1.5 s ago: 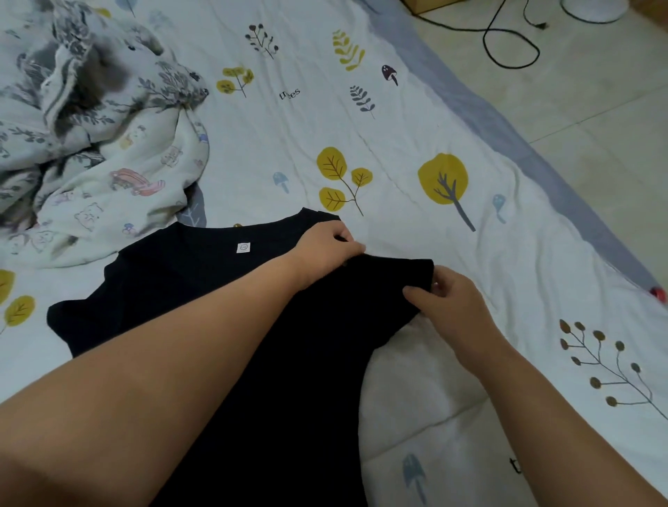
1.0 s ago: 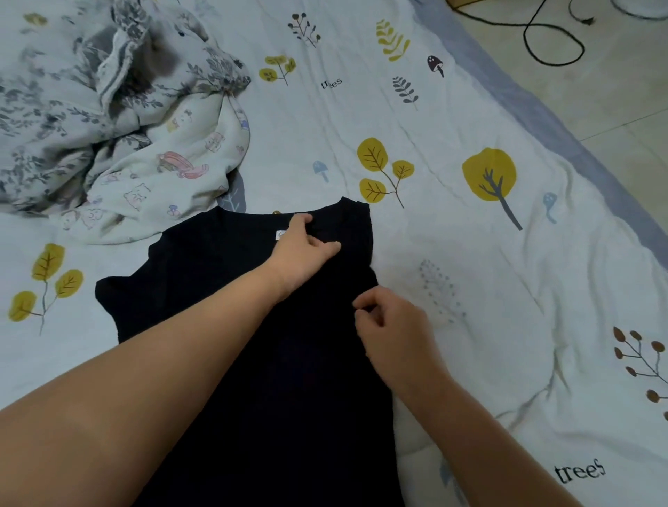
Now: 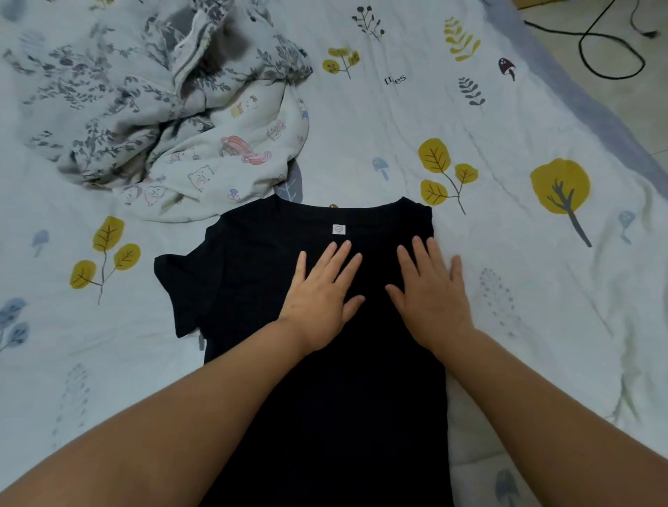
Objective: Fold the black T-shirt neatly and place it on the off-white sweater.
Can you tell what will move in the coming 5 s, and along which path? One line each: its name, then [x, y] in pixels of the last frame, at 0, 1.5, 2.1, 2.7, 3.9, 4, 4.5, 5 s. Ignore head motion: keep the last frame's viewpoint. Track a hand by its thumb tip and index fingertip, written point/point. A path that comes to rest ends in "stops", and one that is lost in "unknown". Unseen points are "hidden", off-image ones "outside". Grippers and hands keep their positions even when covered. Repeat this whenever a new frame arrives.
black T-shirt: [329, 361] [332, 360] [339, 365] [339, 365] [330, 422] [329, 432] [333, 416] [333, 416]
left hand: [360, 290]/[358, 247] [285, 256]/[296, 229] [293, 289]/[289, 248] [240, 384]/[258, 350] outside outside outside outside
right hand: [389, 285]/[403, 243] [316, 309]/[319, 276] [297, 314]/[313, 271] [386, 411]/[398, 363] outside outside outside outside

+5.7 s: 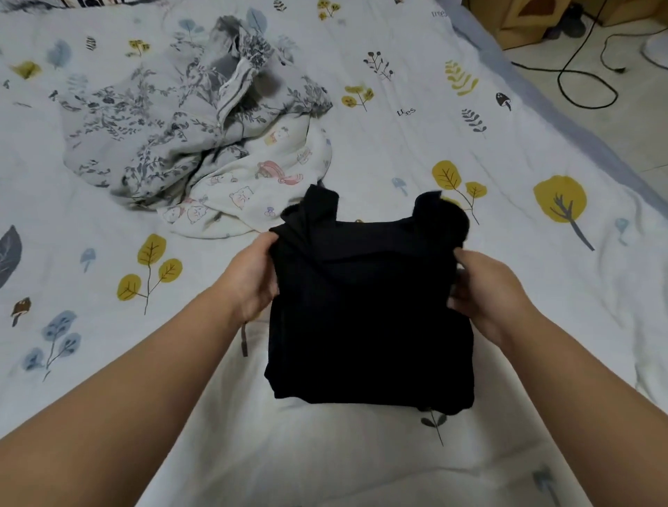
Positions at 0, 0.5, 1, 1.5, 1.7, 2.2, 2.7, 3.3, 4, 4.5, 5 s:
black T-shirt: [368, 308] [369, 311] [372, 304] [368, 301] [368, 301] [368, 301] [366, 313] [367, 318] [368, 318] [371, 319] [355, 326]
left hand: [284, 233]/[307, 237] [302, 228]/[299, 242] [297, 189]/[284, 182] [353, 267]/[349, 232] [352, 323]/[351, 282] [317, 413]/[328, 344] [258, 430]/[305, 387] [276, 269]/[279, 254] [326, 302]/[309, 269] [314, 306]/[288, 294] [269, 301]/[252, 282]
right hand: [449, 254]/[439, 262] [450, 251]/[450, 262] [451, 193]/[465, 188] [384, 258]/[398, 223] [385, 303]/[404, 268] [409, 408]/[413, 331] [466, 432]/[434, 381] [452, 280]/[460, 258] [409, 299]/[432, 257] [424, 315]/[437, 319] [426, 322]/[429, 302]

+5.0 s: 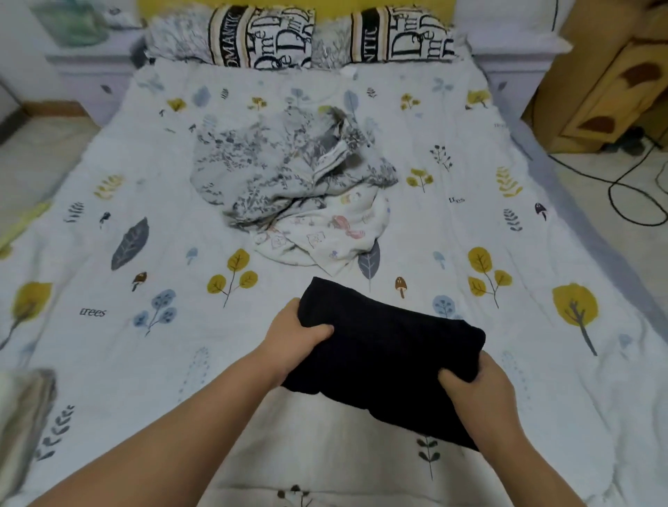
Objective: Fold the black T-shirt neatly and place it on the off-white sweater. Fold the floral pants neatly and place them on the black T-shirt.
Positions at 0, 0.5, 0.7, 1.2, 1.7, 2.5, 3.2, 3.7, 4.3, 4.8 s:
black T-shirt: [385, 358] [246, 346] [117, 364] outside outside outside outside outside hidden hidden
left hand: [332, 322]/[323, 306] [124, 311]/[119, 290] outside outside outside outside outside outside [206, 233]/[206, 244] [255, 197]/[252, 189]
right hand: [438, 368]/[444, 355] [321, 326]/[326, 300] [177, 339]/[181, 306] outside outside outside outside outside/[3, 342] [328, 234]/[329, 241] [335, 183]/[333, 165]

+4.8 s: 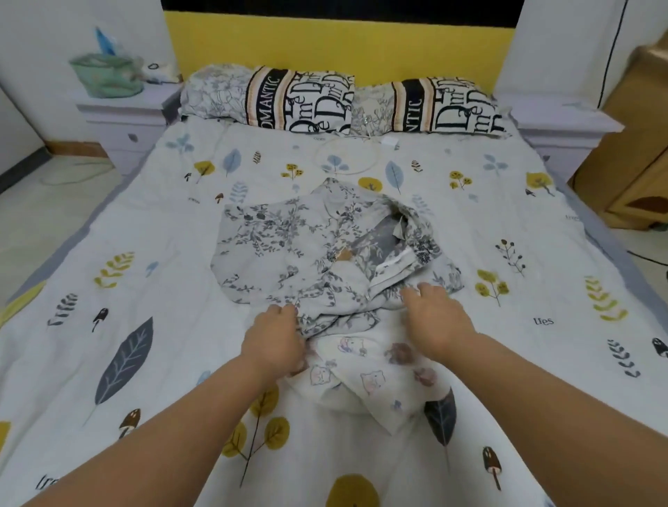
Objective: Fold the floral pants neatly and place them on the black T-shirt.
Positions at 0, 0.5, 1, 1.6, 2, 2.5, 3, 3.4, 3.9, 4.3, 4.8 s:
gray floral pants: [332, 256] [334, 259] [334, 303] [306, 332] hidden hidden hidden hidden hidden hidden hidden
left hand: [300, 328]/[294, 311] [314, 320]/[316, 303] [298, 364]/[291, 350] unknown
right hand: [410, 319]/[404, 288] [392, 303]/[379, 281] [407, 350]/[404, 357] unknown

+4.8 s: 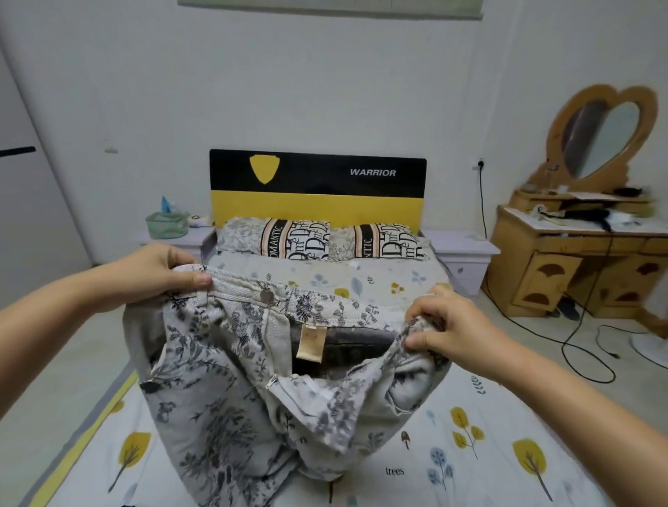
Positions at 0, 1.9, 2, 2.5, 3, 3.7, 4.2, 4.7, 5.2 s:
gray floral pants: [282, 382] outside outside outside [500, 481] [490, 495] [491, 491] [493, 492] outside
left hand: [208, 283]/[217, 293] [289, 224]/[286, 214] [345, 303]/[325, 283] [434, 371]/[422, 371] [468, 379]/[459, 380] [467, 397]/[460, 396] [499, 437]/[496, 437] [522, 451]/[510, 435] [522, 436]/[516, 407]
right hand: [399, 342]/[402, 329] outside outside [634, 486]/[645, 497] [602, 464]/[611, 472] [569, 480]/[574, 485] [540, 492]/[549, 482] [528, 458]/[538, 460] [547, 448]/[552, 436]

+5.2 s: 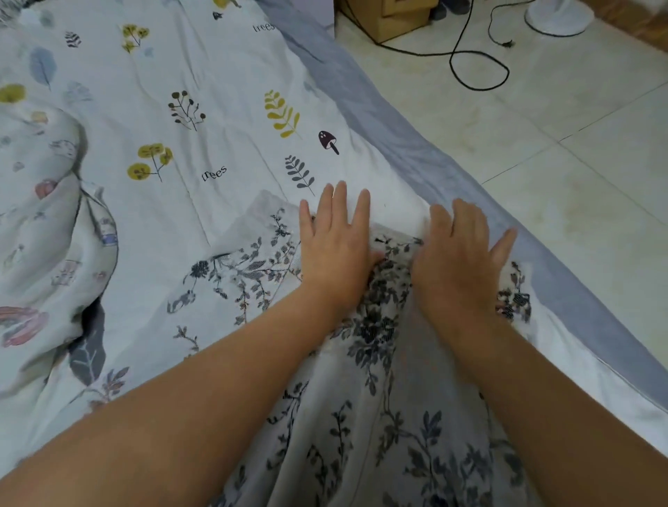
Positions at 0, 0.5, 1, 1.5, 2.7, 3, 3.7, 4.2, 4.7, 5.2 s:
gray floral pants: [350, 382] [350, 382] [350, 382] [350, 382] outside outside outside outside outside [56, 500]
left hand: [382, 243]/[364, 188] [335, 291]/[315, 246] [148, 359]/[168, 364] outside unknown
right hand: [429, 246]/[437, 216] [371, 306]/[396, 263] [246, 359]/[251, 372] outside unknown

